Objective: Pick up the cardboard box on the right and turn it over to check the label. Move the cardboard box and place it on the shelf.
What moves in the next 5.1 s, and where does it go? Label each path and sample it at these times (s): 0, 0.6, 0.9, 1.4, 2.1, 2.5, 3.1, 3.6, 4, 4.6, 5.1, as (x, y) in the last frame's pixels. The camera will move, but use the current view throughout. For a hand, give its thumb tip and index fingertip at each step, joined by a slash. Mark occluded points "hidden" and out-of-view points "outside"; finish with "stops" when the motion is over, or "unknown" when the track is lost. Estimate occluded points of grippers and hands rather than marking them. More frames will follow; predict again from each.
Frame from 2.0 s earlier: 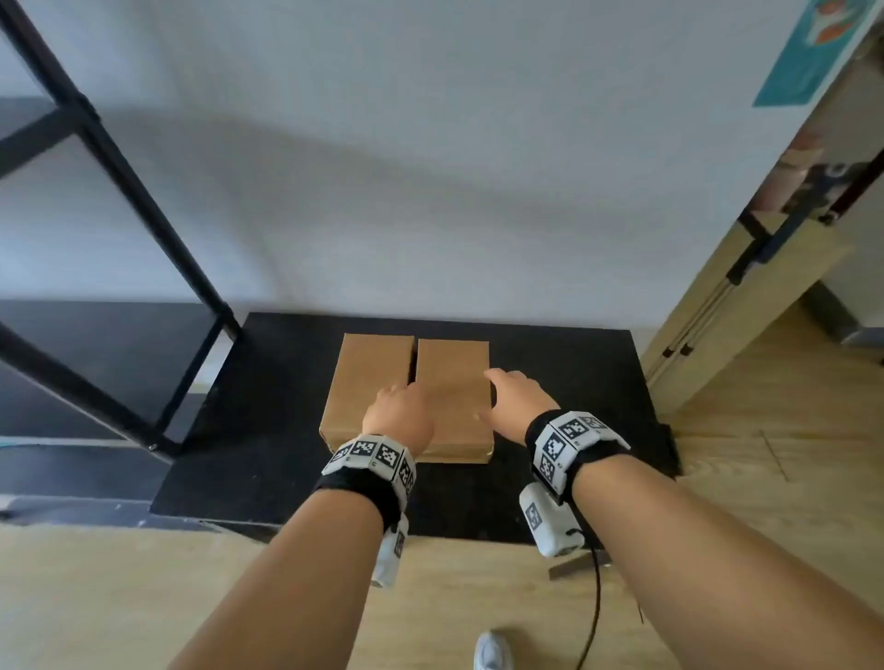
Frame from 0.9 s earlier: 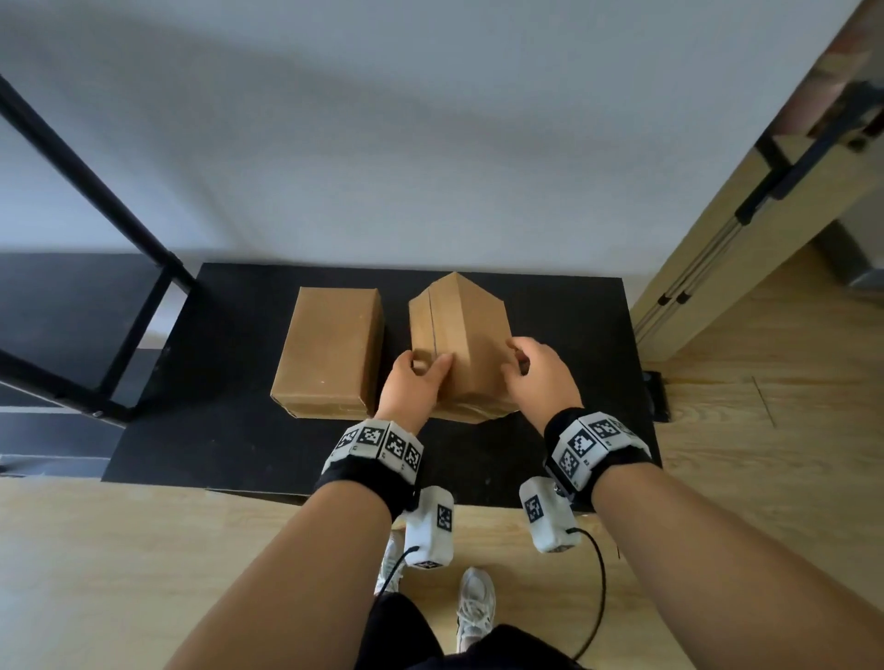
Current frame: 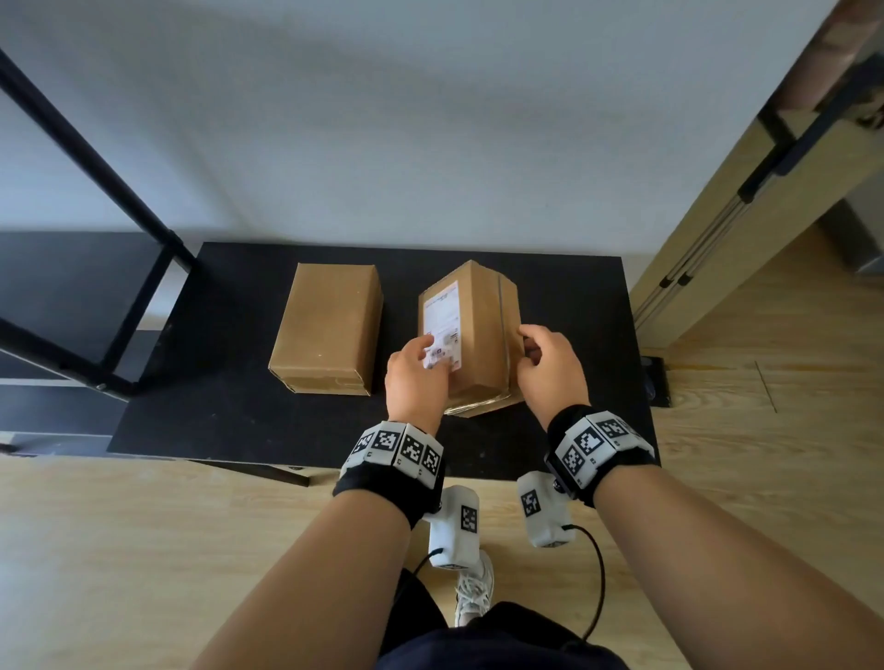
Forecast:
brown cardboard box with shipping label: (471, 336) (497, 350) (471, 354) (469, 375) (477, 369) (471, 368) (473, 299) (482, 167) (509, 104) (526, 90) (518, 111)
left hand: (439, 355)/(428, 331) (460, 368)/(445, 353) (435, 349)/(418, 319) (449, 360)/(446, 310) (455, 361)/(411, 373) (449, 368)/(419, 383) (438, 300)/(419, 301) (416, 190)/(408, 176) (425, 147)/(412, 109) (433, 136)/(422, 85) (433, 127)/(433, 120)
right hand: (527, 355)/(521, 324) (507, 369)/(539, 350) (500, 365)/(510, 326) (503, 351)/(493, 317) (499, 373)/(517, 363) (500, 354)/(515, 336) (512, 296)/(513, 288) (550, 173)/(543, 153) (581, 131)/(576, 98) (597, 120)/(603, 85) (601, 114)/(594, 108)

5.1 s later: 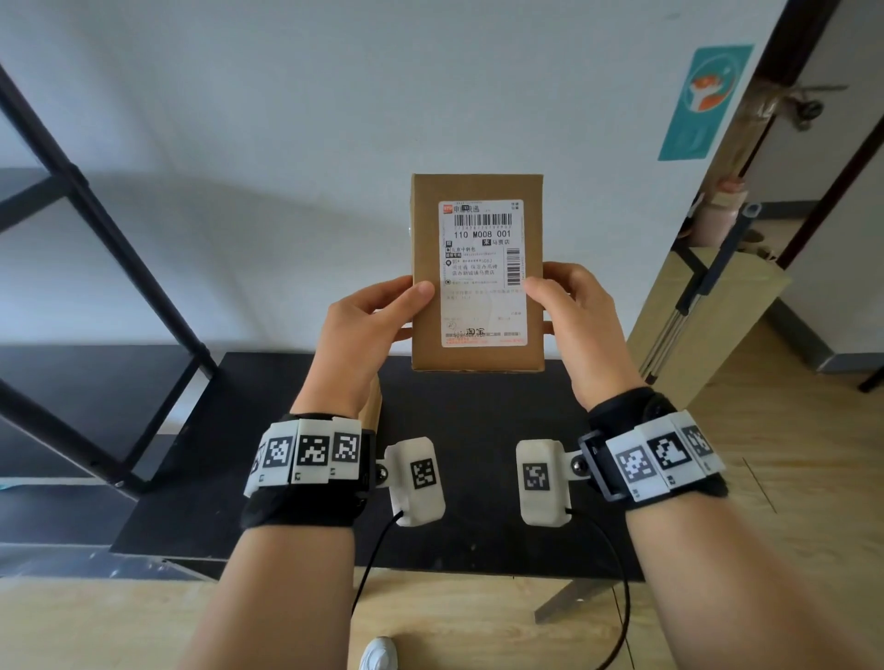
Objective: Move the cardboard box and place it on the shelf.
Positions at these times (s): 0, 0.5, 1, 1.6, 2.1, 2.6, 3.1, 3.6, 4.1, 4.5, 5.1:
brown cardboard box with shipping label: (478, 272) (453, 281) (197, 341) outside outside outside outside outside outside outside outside
left hand: (423, 284)/(423, 276) (401, 295)/(402, 284) (134, 375)/(146, 353) outside outside outside outside outside outside outside outside
right hand: (529, 275)/(528, 269) (505, 284)/(504, 273) (255, 333)/(262, 314) outside outside outside outside outside outside outside outside

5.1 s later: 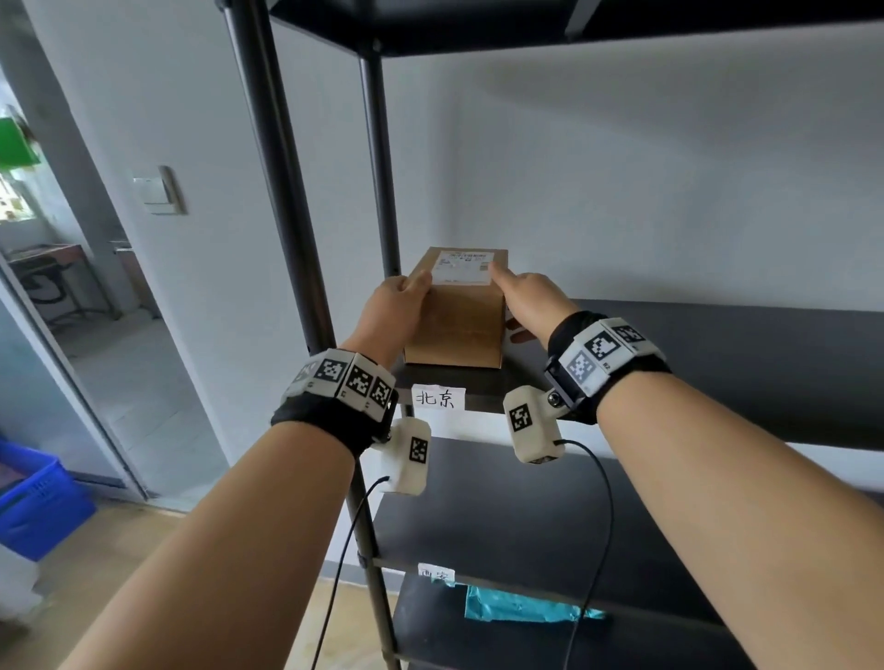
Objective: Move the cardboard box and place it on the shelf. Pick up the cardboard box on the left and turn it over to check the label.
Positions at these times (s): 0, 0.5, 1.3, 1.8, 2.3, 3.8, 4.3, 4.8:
left hand: (426, 267)/(423, 284) (507, 260)/(495, 222) outside outside outside outside outside outside
right hand: (488, 255)/(491, 292) (578, 268)/(586, 271) outside unknown

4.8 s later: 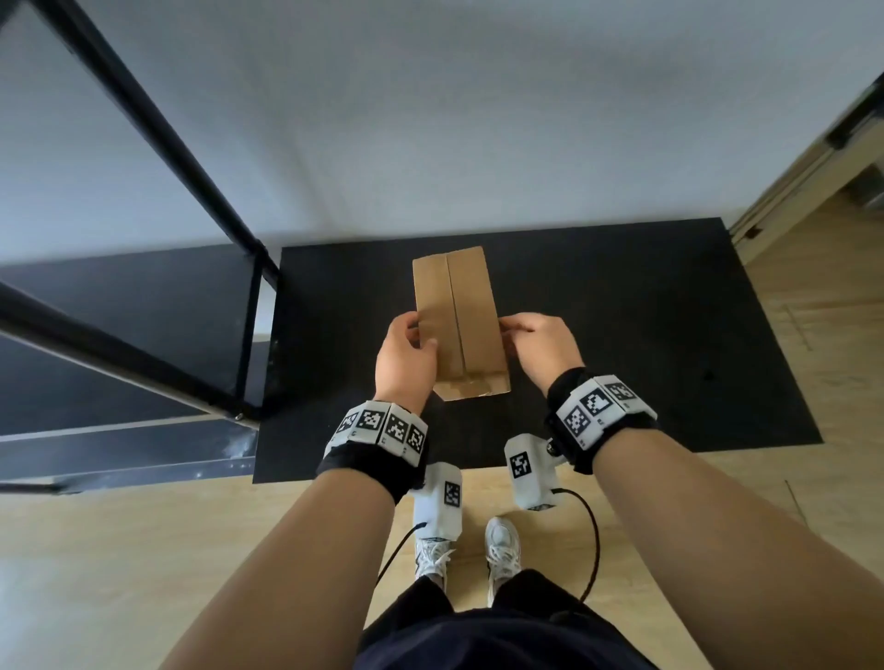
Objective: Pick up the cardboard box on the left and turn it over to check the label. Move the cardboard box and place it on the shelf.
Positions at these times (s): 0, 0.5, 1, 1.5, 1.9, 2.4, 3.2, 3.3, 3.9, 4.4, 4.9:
brown cardboard box with shipping label: (460, 322) (439, 325) (419, 339) (424, 346) (431, 342) (455, 336) (454, 341) (454, 327) (449, 132) outside outside
left hand: (429, 335)/(416, 310) (387, 341)/(388, 324) (373, 350)/(359, 334) (386, 336)/(389, 280) (421, 333)/(406, 295) (425, 325)/(411, 307) (429, 347)/(424, 356) (425, 332)/(418, 338) (402, 164)/(373, 154) outside outside
right hand: (511, 331)/(491, 323) (458, 341)/(491, 315) (436, 352)/(460, 331) (452, 338)/(447, 300) (463, 323)/(475, 292) (485, 339)/(526, 299) (476, 345)/(486, 336) (478, 333)/(486, 321) (484, 153)/(499, 126) outside outside

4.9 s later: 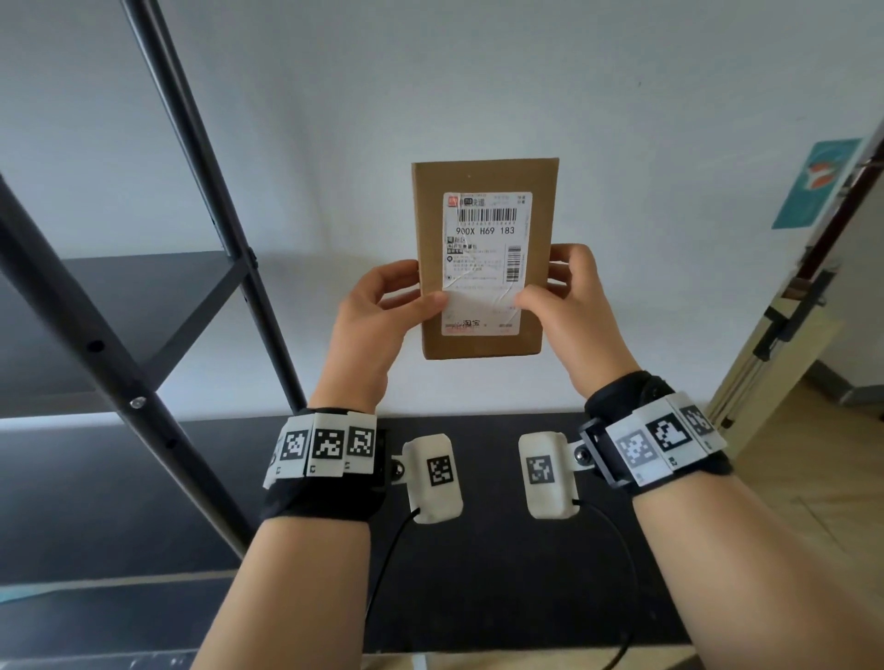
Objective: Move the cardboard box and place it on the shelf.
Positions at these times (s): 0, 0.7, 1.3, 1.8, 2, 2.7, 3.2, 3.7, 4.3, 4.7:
brown cardboard box with shipping label: (483, 258) (487, 279) (492, 280) (501, 277) (494, 285) (369, 421) outside outside outside outside
left hand: (440, 297)/(419, 271) (444, 281)/(433, 284) (453, 291)/(433, 287) (462, 301)/(436, 280) (459, 309)/(430, 288) (341, 467)/(316, 431) outside outside outside outside
right hand: (519, 291)/(535, 258) (527, 285)/(534, 275) (531, 298)/(536, 283) (536, 303)/(544, 284) (527, 299)/(539, 274) (408, 429)/(418, 387) outside/(21, 645) outside outside outside

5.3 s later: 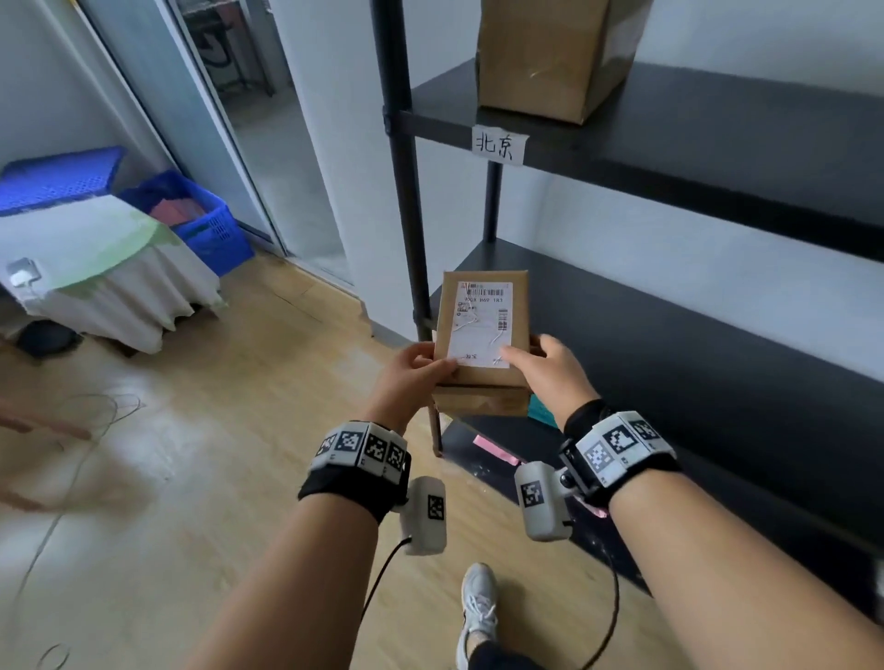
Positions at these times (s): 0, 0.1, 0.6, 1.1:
brown cardboard box with shipping label: (482, 338) (488, 324) (506, 281) (514, 273)
left hand: (453, 361)/(444, 353) (462, 342)/(455, 330) (483, 296)/(469, 291) (482, 291)/(476, 276)
right hand: (502, 347)/(508, 342) (507, 330)/(513, 328) (515, 293)/(525, 292) (521, 292)/(539, 283)

